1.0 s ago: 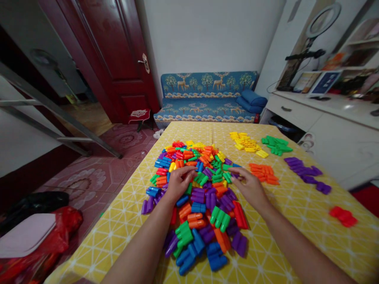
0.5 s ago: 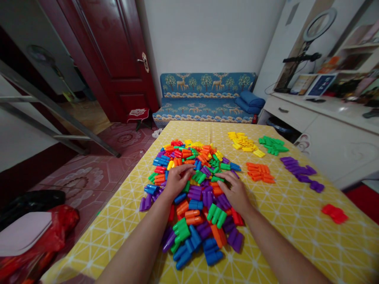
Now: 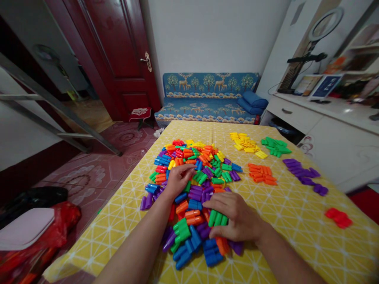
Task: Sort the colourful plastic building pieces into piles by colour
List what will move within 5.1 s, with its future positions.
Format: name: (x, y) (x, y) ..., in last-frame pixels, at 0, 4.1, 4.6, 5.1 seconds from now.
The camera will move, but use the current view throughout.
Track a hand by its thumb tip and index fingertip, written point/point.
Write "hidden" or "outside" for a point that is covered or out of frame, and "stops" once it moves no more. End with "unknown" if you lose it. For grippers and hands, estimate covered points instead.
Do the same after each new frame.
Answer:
right hand: (210, 239)/(206, 208) (288, 161)/(291, 159) (289, 169)/(287, 160) (295, 164)/(291, 162)

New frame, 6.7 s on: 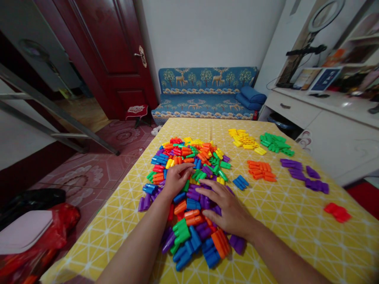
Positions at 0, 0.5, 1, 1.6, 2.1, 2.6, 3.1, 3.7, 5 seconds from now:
blue building piece: (240, 183) (240, 183) (240, 183) (230, 178) (197, 181) stops
bunch of purple building pieces: (207, 199) (213, 195) (254, 174) (239, 179) (237, 174) (245, 181) (246, 185) (248, 190) (250, 191)
right hand: (208, 207)/(198, 191) (215, 197)/(202, 188) (248, 170)/(246, 165) (230, 181)/(231, 177) (228, 175)/(227, 171) (243, 184)/(239, 180) (233, 183)/(227, 173) (289, 173)/(295, 171) (245, 197)/(244, 191)

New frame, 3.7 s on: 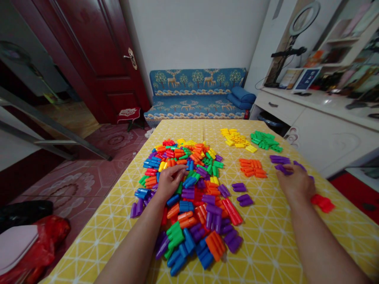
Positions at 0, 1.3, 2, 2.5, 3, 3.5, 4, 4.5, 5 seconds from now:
bunch of purple building pieces: (240, 188) (242, 188) (296, 165) hidden hidden hidden hidden hidden hidden
purple building piece: hidden hidden (225, 176) (225, 176) (225, 178) (284, 164) hidden hidden hidden
right hand: (278, 169)/(283, 167) (238, 194)/(236, 189) (291, 163)/(295, 161) (279, 162)/(285, 156) (227, 183)/(219, 177) (275, 165)/(277, 161) (280, 167)/(281, 162) (262, 165)/(261, 160) (224, 193)/(215, 180)

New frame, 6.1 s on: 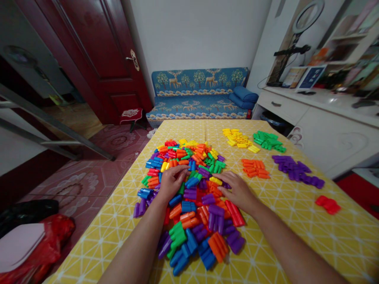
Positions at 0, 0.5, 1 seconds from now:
yellow building piece: (216, 181) (234, 160) hidden
right hand: (221, 186)/(213, 176) (234, 162)/(234, 157) (225, 172)/(224, 163)

